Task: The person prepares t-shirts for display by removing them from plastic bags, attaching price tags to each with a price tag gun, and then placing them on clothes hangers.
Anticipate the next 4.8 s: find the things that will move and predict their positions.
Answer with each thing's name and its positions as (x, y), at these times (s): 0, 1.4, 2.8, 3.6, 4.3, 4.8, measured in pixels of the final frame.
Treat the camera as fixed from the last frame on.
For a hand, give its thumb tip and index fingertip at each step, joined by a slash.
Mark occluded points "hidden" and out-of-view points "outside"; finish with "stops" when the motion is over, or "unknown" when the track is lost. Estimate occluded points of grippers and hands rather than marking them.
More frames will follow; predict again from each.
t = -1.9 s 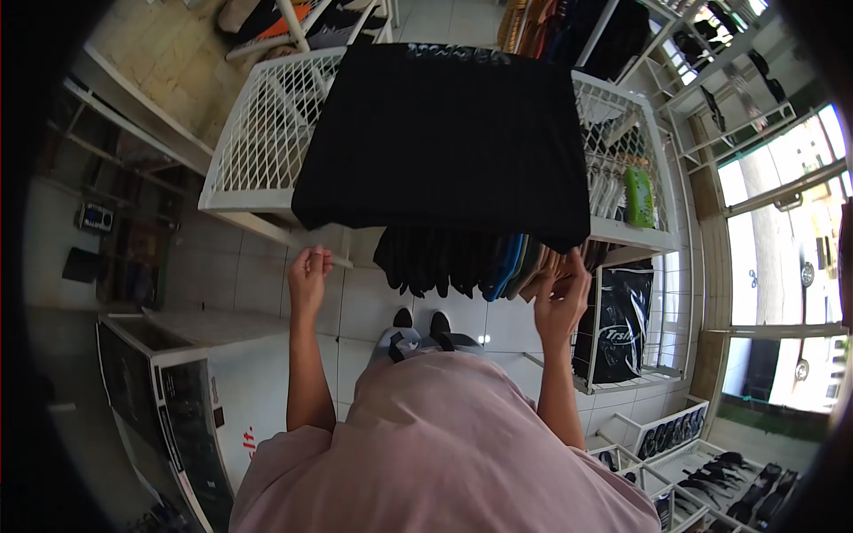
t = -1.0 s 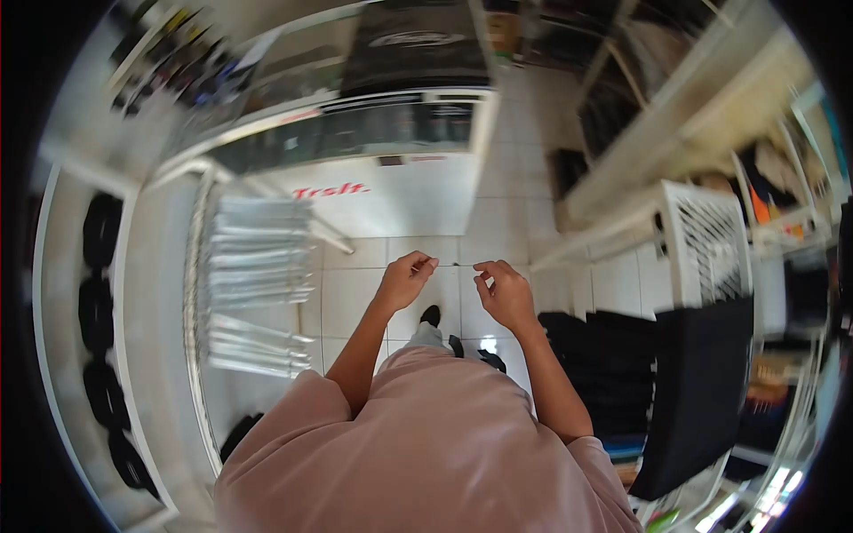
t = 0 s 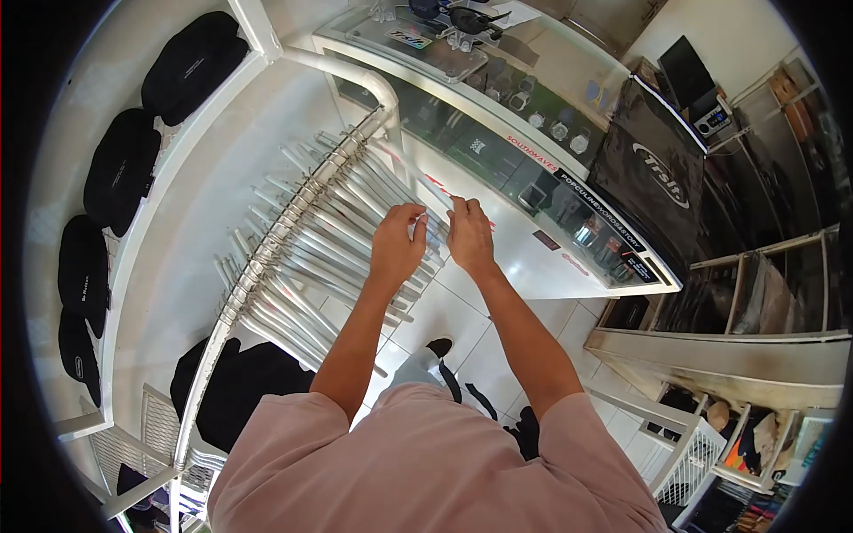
white hanger with red logo: (420, 177) outside outside outside hidden hidden
left hand: (424, 217)/(421, 209) outside outside outside outside outside
right hand: (451, 214)/(452, 203) outside outside outside outside outside

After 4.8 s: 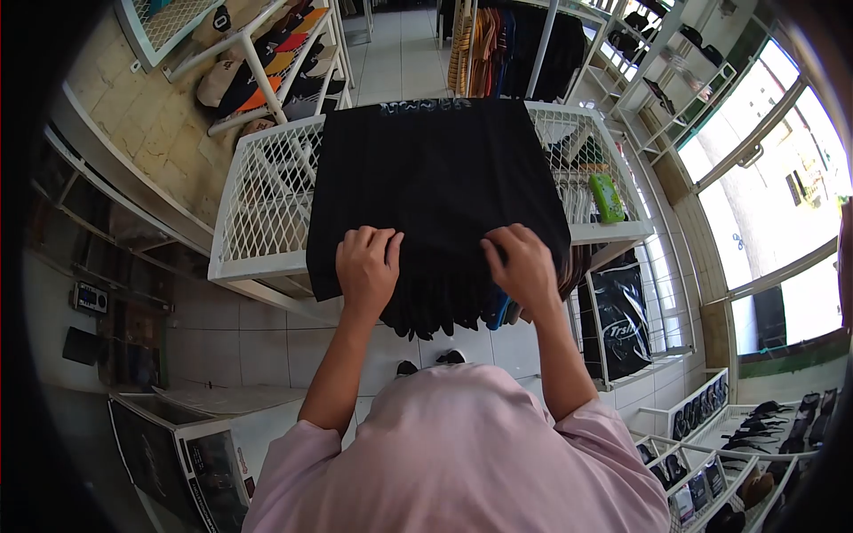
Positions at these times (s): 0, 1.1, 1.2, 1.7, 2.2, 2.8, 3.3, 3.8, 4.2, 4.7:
black printed t-shirt: (433, 184) (434, 172) (432, 174) (428, 178) (428, 197) (428, 189) (430, 184) (428, 189) (428, 189) (426, 215)
left hand: (400, 237)/(392, 230) (400, 243)/(358, 199) (397, 248)/(361, 206) (351, 264)/(347, 265) (389, 263)/(374, 271) (394, 246)/(370, 243) (397, 243)/(358, 206) (396, 249)/(355, 186) (355, 263)/(352, 252) (374, 276)/(363, 269)
right hand: (490, 244)/(494, 240) (481, 239)/(526, 192) (485, 243)/(523, 196) (540, 247)/(543, 249) (514, 253)/(525, 257) (501, 233)/(517, 230) (497, 235)/(519, 206) (498, 234)/(529, 181) (519, 251)/(515, 240) (506, 265)/(511, 261)

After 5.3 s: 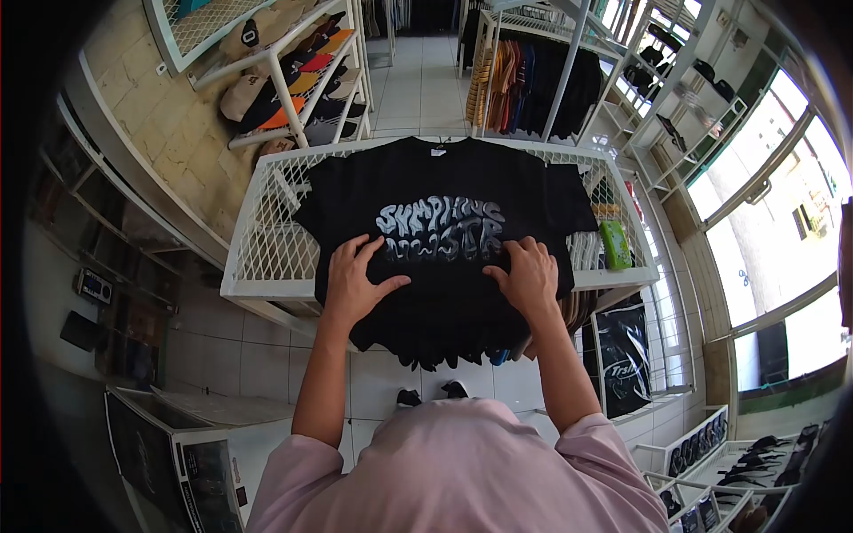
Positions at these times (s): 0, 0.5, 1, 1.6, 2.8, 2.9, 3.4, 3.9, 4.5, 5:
black printed t-shirt: (443, 247) (436, 231) (431, 228) (429, 222) (444, 225) stops
price tag with black string: hidden hidden hidden (451, 112) (436, 136) (443, 134) (448, 128) (422, 117) stops
left hand: (407, 281)/(378, 239) (409, 280)/(381, 236) (408, 279)/(380, 235) (409, 279)/(382, 236) (444, 136)/(432, 142) (448, 138)/(433, 143) (447, 111)/(450, 115) (423, 110)/(421, 110) (450, 139)/(439, 120) (452, 149)/(440, 119)
right hand: (488, 270)/(509, 251) (468, 212)/(481, 197) (447, 161)/(457, 157) (457, 109)/(461, 109) (454, 150)/(458, 151) (456, 146)/(459, 148) (456, 149)/(458, 151) (461, 143)/(466, 144) stops

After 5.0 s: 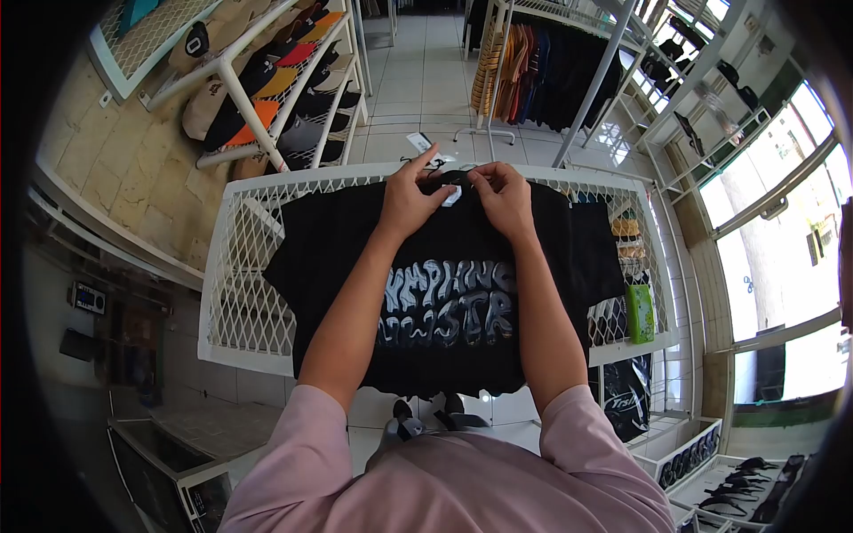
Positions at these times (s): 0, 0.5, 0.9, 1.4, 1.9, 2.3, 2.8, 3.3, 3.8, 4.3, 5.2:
price tag with black string: (420, 143) (413, 144) (410, 147) (415, 147) (415, 144) (456, 169) (450, 170) (443, 175) (441, 176) (437, 173) (462, 181)
left hand: (455, 188)/(439, 146) (436, 185)/(431, 143) (439, 181)/(427, 143) (438, 180)/(430, 145) (437, 168)/(432, 143) (443, 176)/(436, 153) (438, 173)/(432, 161) (432, 207)/(425, 195) (422, 216)/(414, 211) (436, 186)/(435, 195) (463, 193)/(460, 185)
right hand: (474, 175)/(477, 173) (462, 186)/(466, 182) (451, 191)/(453, 186) (449, 195)/(446, 187) (478, 185)/(475, 176) (468, 178)/(468, 171) (467, 174)/(465, 170) (459, 184)/(462, 178) (449, 192)/(449, 185) (443, 200)/(440, 177) (471, 176)/(469, 173)

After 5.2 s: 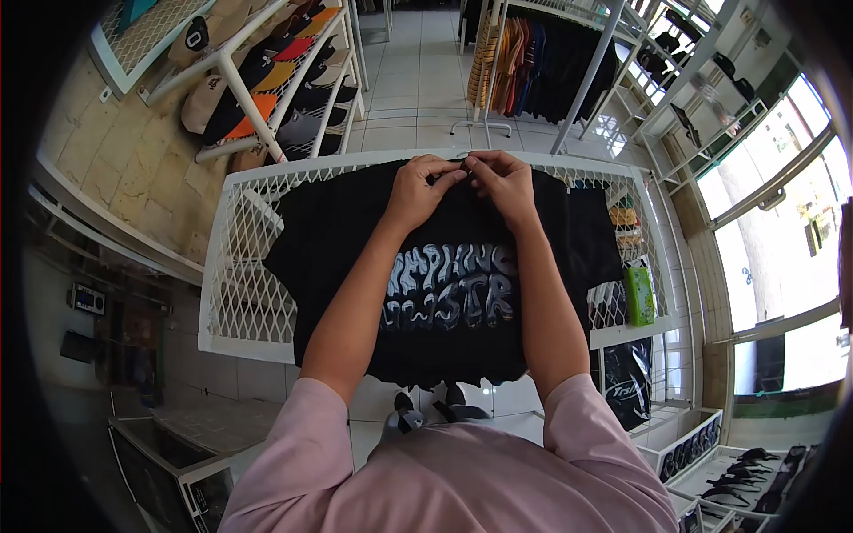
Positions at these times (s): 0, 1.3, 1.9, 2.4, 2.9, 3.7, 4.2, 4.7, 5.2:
price tag with black string: (460, 165) (453, 172) (435, 176) (437, 180) (436, 181) (444, 181) stops
left hand: (461, 177)/(459, 170) (452, 175)/(447, 144) (435, 179)/(429, 171) (434, 163)/(436, 170) (429, 156)/(440, 162) (446, 165)/(443, 165) stops
right hand: (469, 160)/(467, 158) (461, 165)/(459, 160) (451, 172)/(453, 168) (445, 172)/(449, 169) (447, 171)/(450, 164) (450, 167)/(447, 165) stops

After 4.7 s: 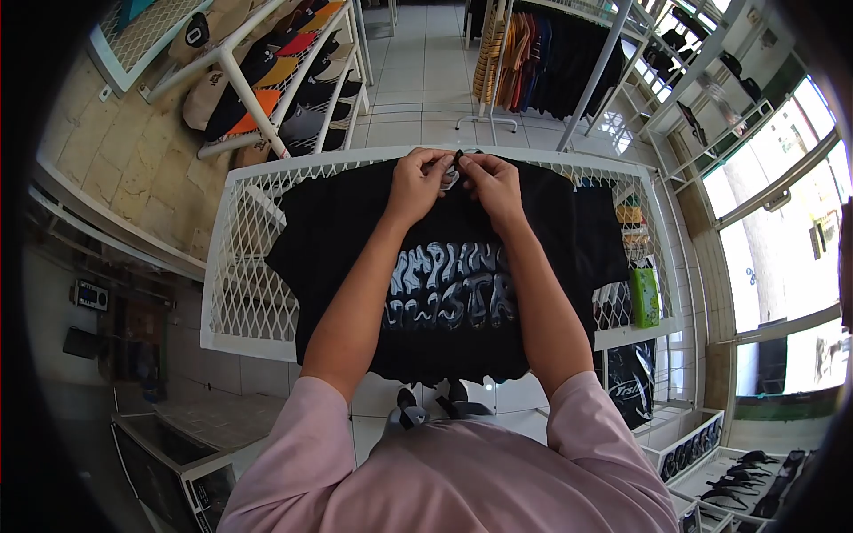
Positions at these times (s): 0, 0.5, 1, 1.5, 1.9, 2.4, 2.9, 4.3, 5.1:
black printed t-shirt: (449, 270) (449, 270) (449, 269) (446, 270) (444, 270) (445, 272) (443, 270) (371, 471) (532, 429)
white hanger with red logo: hidden hidden hidden hidden hidden hidden (484, 144) (255, 304) (573, 321)
price tag with black string: (450, 176) (450, 178) (446, 175) (440, 170) (438, 172) (436, 177) (434, 165) (288, 429) hidden
left hand: (450, 159)/(451, 157) (452, 157)/(453, 157) (441, 155)/(443, 157) (427, 147)/(424, 149) (417, 146)/(414, 146) (408, 161)/(402, 151) (404, 145)/(391, 141) (252, 363)/(186, 294) (562, 341)/(568, 287)
right hand: (461, 159)/(457, 159) (457, 161)/(455, 159) (448, 162)/(448, 156) (443, 165)/(447, 160) (446, 166)/(451, 166) (501, 156)/(505, 148) (475, 144)/(480, 140) unknown

